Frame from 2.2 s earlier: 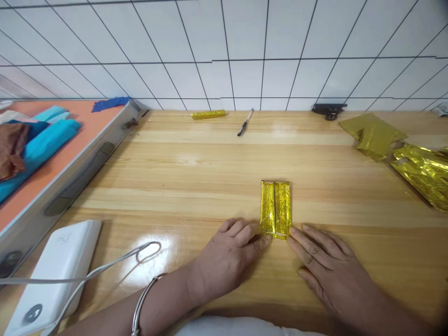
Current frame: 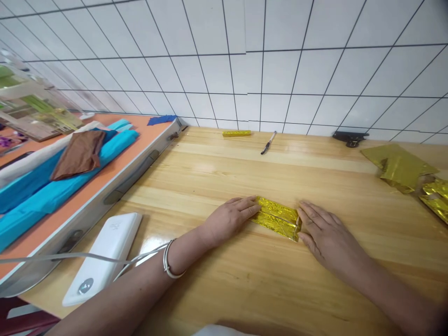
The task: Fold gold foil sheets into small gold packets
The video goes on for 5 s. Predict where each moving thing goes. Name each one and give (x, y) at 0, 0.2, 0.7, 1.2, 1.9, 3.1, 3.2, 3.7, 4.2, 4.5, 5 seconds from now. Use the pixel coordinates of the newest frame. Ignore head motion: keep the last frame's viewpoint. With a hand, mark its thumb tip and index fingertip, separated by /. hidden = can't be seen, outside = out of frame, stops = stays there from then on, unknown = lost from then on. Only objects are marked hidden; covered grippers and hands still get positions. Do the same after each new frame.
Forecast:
folded gold foil sheet: (277, 218) (277, 218) (282, 213) stops
left hand: (249, 215)/(262, 208) (250, 219)/(263, 210) (256, 218)/(266, 210) (250, 221)/(266, 216) (253, 222)/(260, 219) (257, 214)/(259, 220) (257, 214)/(259, 220) (256, 212)/(255, 218) (256, 219)/(259, 219) stops
right hand: (303, 231)/(298, 210) (302, 237)/(296, 219) (309, 230)/(300, 211) (310, 230)/(305, 223) (310, 227)/(304, 224) (309, 226)/(307, 230) (308, 225)/(307, 231) (307, 222)/(307, 227) (309, 226)/(307, 227) (309, 230)/(304, 224) (307, 226)/(305, 227)

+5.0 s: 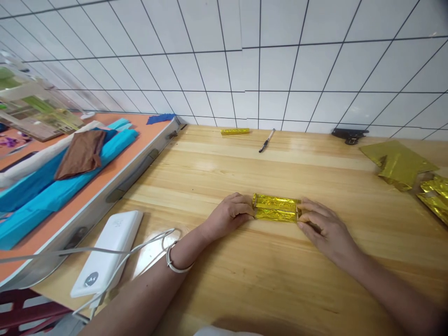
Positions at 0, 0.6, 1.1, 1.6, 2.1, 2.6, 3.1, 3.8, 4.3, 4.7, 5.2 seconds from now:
left hand: (254, 216)/(255, 218) (254, 213)/(255, 216) (252, 209)/(252, 214) (252, 210)/(249, 214) (253, 211)/(249, 213) (252, 211)/(250, 211) (252, 211)/(251, 212) (256, 230)/(265, 219) (257, 238)/(271, 220) (258, 236)/(270, 218) (250, 229)/(264, 216)
right hand: (303, 223)/(301, 224) (302, 221)/(301, 224) (301, 220)/(302, 223) (301, 220)/(301, 222) (301, 220)/(302, 222) (300, 219)/(305, 222) (303, 220)/(303, 220) (308, 236)/(296, 223) (296, 241)/(278, 222) (295, 240)/(278, 219) (306, 237)/(286, 221)

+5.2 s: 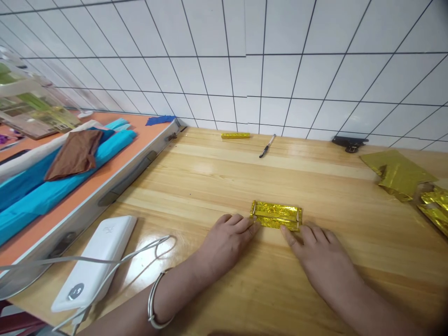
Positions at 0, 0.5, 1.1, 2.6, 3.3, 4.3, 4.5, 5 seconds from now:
left hand: (248, 238)/(263, 225) (248, 227)/(253, 223) (250, 219)/(252, 221) (247, 217)/(250, 219) (254, 237)/(260, 227) (251, 241)/(261, 226) (247, 239)/(260, 225) (253, 235)/(260, 219)
right hand: (306, 248)/(286, 230) (313, 242)/(297, 231) (304, 232)/(300, 230) (301, 221)/(305, 226) (304, 219)/(307, 222) (310, 238)/(291, 222) (324, 241)/(298, 224) (320, 242)/(299, 227)

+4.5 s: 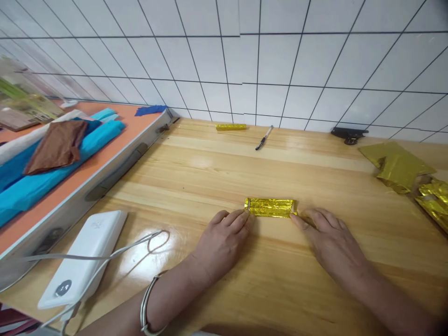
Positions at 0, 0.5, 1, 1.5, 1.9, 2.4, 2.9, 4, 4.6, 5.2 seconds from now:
folded gold foil sheet: (270, 207) (274, 207) (288, 219) (288, 220) (288, 219) (275, 229) (277, 227) (276, 212) stops
left hand: (242, 233)/(256, 218) (248, 229)/(256, 213) (289, 234)/(277, 203) (296, 249)/(278, 206) (289, 249)/(280, 204) (275, 209)/(287, 200) (256, 235)/(258, 230) (252, 217)/(254, 214) (249, 221)/(256, 216) (254, 210)/(257, 205)
right hand: (321, 234)/(294, 217) (316, 235)/(295, 221) (292, 272)/(280, 250) (324, 228)/(314, 223) (300, 199)/(289, 185) (312, 226)/(297, 213) (297, 208)/(287, 202) (304, 205)/(298, 208) (305, 207)/(297, 206) (297, 205)/(293, 199)

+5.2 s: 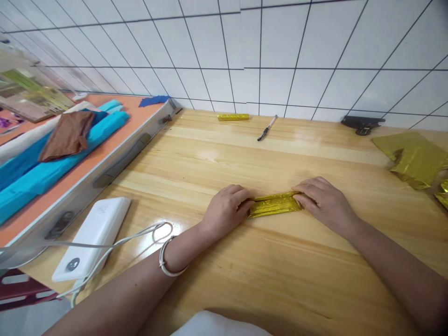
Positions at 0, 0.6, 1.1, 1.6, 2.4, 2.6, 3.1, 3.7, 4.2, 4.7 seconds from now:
left hand: (252, 201)/(256, 197) (252, 197)/(253, 196) (249, 196)/(250, 196) (250, 194)/(249, 194) (251, 200)/(247, 203) (250, 199)/(248, 201) (248, 204)/(248, 209) (245, 214)/(255, 210) (244, 219)/(251, 215) (247, 209)/(250, 210)
right hand: (298, 197)/(295, 191) (295, 191)/(294, 192) (294, 190)/(292, 190) (296, 186)/(292, 186) (306, 199)/(300, 201) (306, 201)/(300, 201) (305, 207)/(300, 206) (310, 214)/(299, 206) (309, 218)/(300, 209) (309, 218)/(302, 209)

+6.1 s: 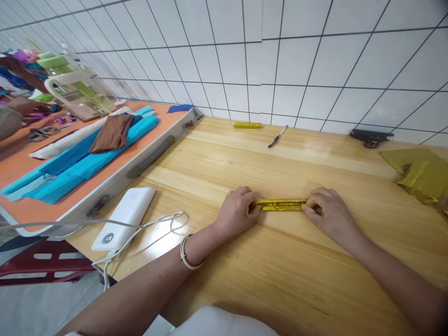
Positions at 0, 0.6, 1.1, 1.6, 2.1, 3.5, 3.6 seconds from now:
left hand: (257, 206)/(254, 207) (259, 208)/(265, 207) (260, 214)/(266, 211) (261, 215)/(260, 216) (264, 215)/(267, 212) (263, 205)/(258, 203) (263, 207)/(258, 205)
right hand: (306, 206)/(309, 211) (307, 208)/(301, 206) (308, 210)/(301, 209) (313, 213)/(299, 214) (300, 212)/(294, 212) (295, 201)/(294, 203) (295, 202)/(294, 204)

